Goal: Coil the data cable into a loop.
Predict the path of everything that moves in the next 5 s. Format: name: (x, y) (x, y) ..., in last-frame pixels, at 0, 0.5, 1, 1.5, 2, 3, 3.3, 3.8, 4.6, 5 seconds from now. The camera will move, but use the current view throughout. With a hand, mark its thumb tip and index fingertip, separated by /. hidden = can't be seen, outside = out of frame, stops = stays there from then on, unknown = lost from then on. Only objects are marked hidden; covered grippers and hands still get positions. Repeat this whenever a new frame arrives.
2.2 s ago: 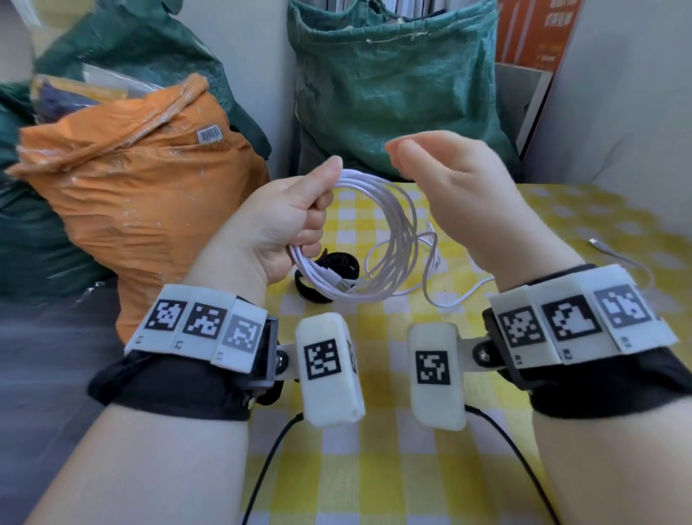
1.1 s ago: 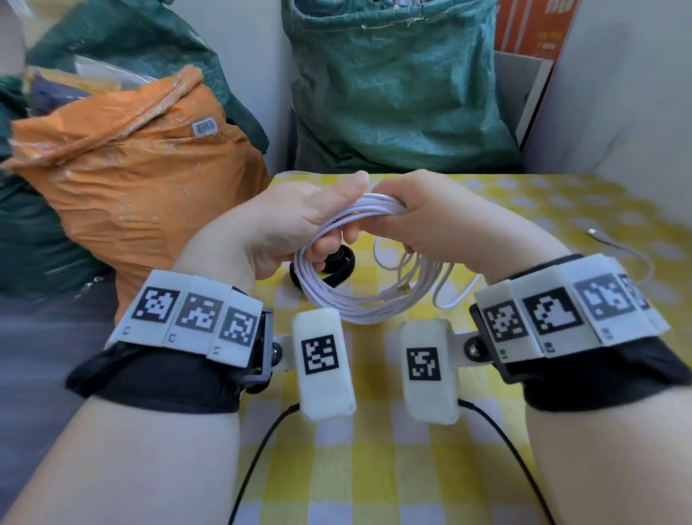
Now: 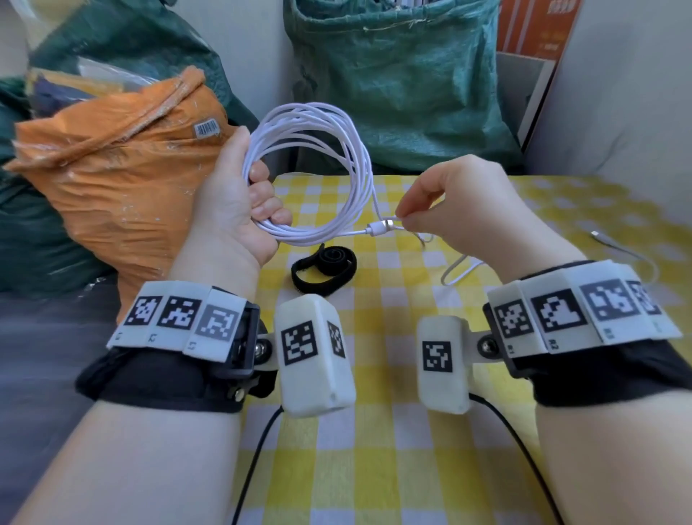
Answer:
white data cable: (309, 174) (317, 169) (335, 178) (350, 183) (367, 270) (374, 286) (365, 278) (355, 261) (351, 259) (322, 230)
left hand: (247, 123)/(254, 173) (250, 128)/(260, 177) (270, 131)/(281, 179) (294, 138)/(305, 181) (364, 193)/(372, 231) (399, 225)/(388, 250) (381, 209)/(379, 236) (351, 193)/(354, 219) (354, 192)/(345, 213) (281, 165)/(274, 194)
right hand: (402, 214)/(395, 215) (376, 238)/(415, 249) (404, 195)/(382, 208) (379, 186)/(386, 202) (380, 226)/(344, 226) (367, 242)/(391, 258) (373, 245)/(398, 250) (372, 210)/(413, 237) (378, 262)/(385, 239) (430, 228)/(417, 220)

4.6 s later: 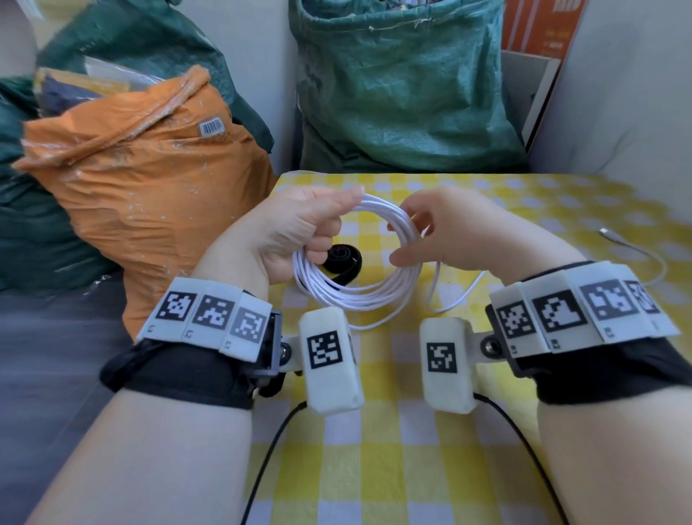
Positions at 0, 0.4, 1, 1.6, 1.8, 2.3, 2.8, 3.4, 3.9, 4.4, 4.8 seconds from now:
white data cable: (357, 257) (328, 228) (351, 236) (387, 253) (389, 267) (371, 227) (380, 209) (374, 256) (342, 231) (334, 198) (344, 192)
left hand: (360, 190)/(351, 211) (288, 164)/(281, 192) (326, 161)/(318, 193) (354, 201)/(371, 220) (397, 215)/(385, 229) (350, 176)/(333, 192) (350, 178)/(347, 189) (377, 174)/(353, 222) (330, 162)/(303, 197) (283, 141)/(281, 185) (280, 140)/(291, 185)
right hand: (383, 259)/(390, 237) (435, 226)/(422, 219) (367, 205)/(368, 160) (384, 204)/(385, 219) (377, 213)/(375, 218) (383, 207)/(390, 201) (406, 191)/(409, 201) (369, 216)/(388, 226) (387, 192)/(408, 223) (416, 244)/(384, 210) (352, 217)/(366, 234)

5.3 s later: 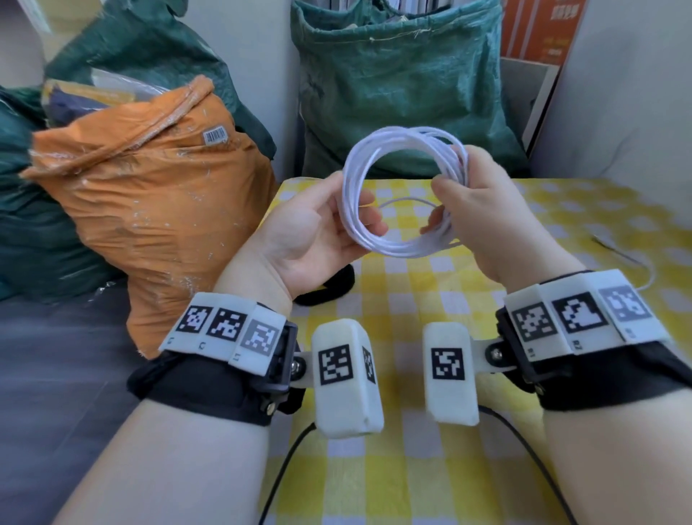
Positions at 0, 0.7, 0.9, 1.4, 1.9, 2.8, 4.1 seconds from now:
white data cable: (403, 192) (390, 276) (385, 261) (382, 211) (392, 265) (383, 220) (350, 211)
left hand: (344, 170)/(373, 203) (400, 240)/(411, 229) (382, 218)/(384, 224) (346, 175)/(341, 193) (372, 240)/(364, 218) (353, 182)/(340, 192) (340, 165)/(354, 173)
right hand: (439, 179)/(427, 167) (381, 224)/(385, 201) (380, 219)/(396, 191) (403, 185)/(414, 206) (383, 221)/(403, 232) (393, 210)/(406, 199) (351, 234)/(344, 215)

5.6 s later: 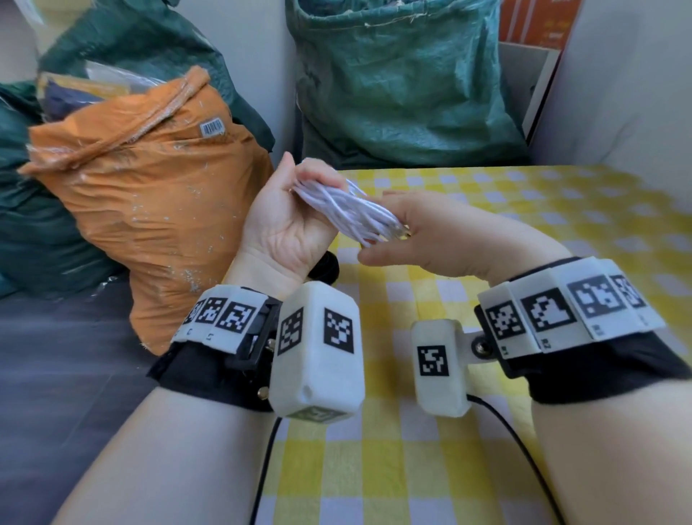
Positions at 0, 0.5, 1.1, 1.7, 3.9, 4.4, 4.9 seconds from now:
white data cable: (351, 212) (367, 202) (363, 204) (330, 213) (378, 225) (385, 234) (390, 234)
left hand: (294, 154)/(326, 172) (347, 158)/(365, 172) (349, 150)/(361, 166) (279, 140)/(289, 162) unknown
right hand: (352, 257)/(356, 251) (356, 239)/(367, 243) (354, 218)/(361, 221) (369, 284)/(370, 244) (378, 200)/(446, 102) (380, 205)/(367, 190) (391, 203)/(381, 200)

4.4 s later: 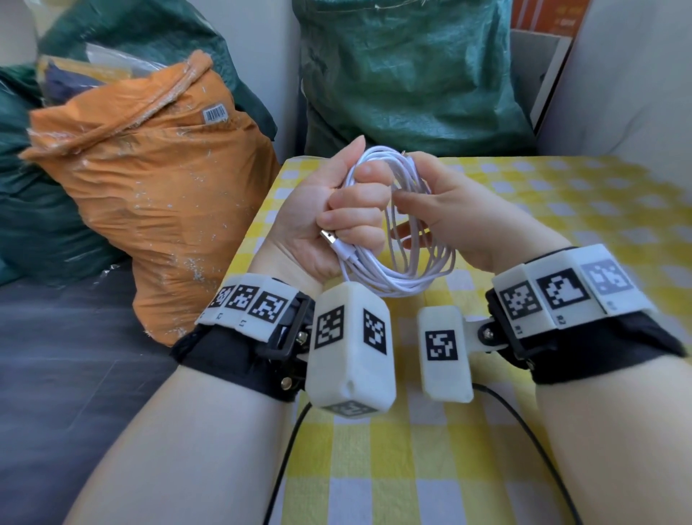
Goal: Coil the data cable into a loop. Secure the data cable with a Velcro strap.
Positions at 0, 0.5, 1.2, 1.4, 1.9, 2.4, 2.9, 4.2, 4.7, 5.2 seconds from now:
white data cable: (394, 222) (399, 222) (390, 270) (386, 267) (299, 273) (263, 323) (314, 408) (317, 463) (306, 464) (296, 450)
black Velcro strap: (330, 265) (330, 265) (330, 265) (330, 265) (330, 265) (313, 277) (438, 373) (445, 444) (437, 407) (438, 419)
right hand: (389, 193)/(376, 177) (401, 191)/(390, 188) (372, 213)/(355, 212) (369, 218)/(352, 180) (331, 207)/(318, 222) (346, 264)/(346, 267) (423, 350)/(443, 344) (334, 379)/(325, 367) (426, 366)/(411, 349) (413, 401)/(412, 370)

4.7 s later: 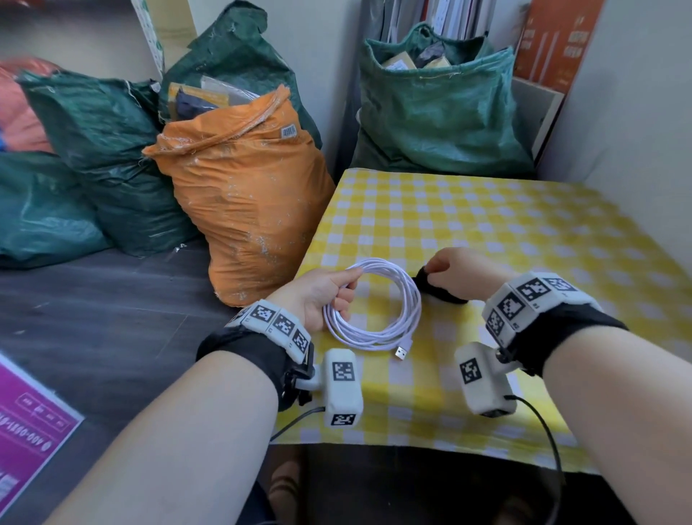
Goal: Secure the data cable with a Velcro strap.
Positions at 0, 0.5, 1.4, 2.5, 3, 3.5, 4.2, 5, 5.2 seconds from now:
white data cable: (373, 305) (368, 301) (368, 303) (371, 306) (383, 283) (392, 271) (388, 231) (373, 225) (378, 223)
black Velcro strap: (438, 287) (438, 293) (372, 279) (359, 297) (399, 290) (400, 280) (393, 240) (386, 227) (390, 252)
left hand: (361, 268)/(353, 284) (354, 268)/(345, 284) (354, 256)/(353, 283) (359, 292)/(356, 295) (384, 258)/(380, 264) (387, 251)/(390, 249) (367, 228)/(357, 224) (357, 208)/(352, 209) (363, 204)/(358, 207)
right hand: (434, 271)/(427, 269) (426, 288)/(427, 279) (360, 272)/(366, 273) (367, 289)/(377, 284) (391, 260)/(396, 269) (385, 239)/(404, 267) (407, 204)/(408, 220) (425, 235)/(425, 241) (420, 233)/(421, 238)

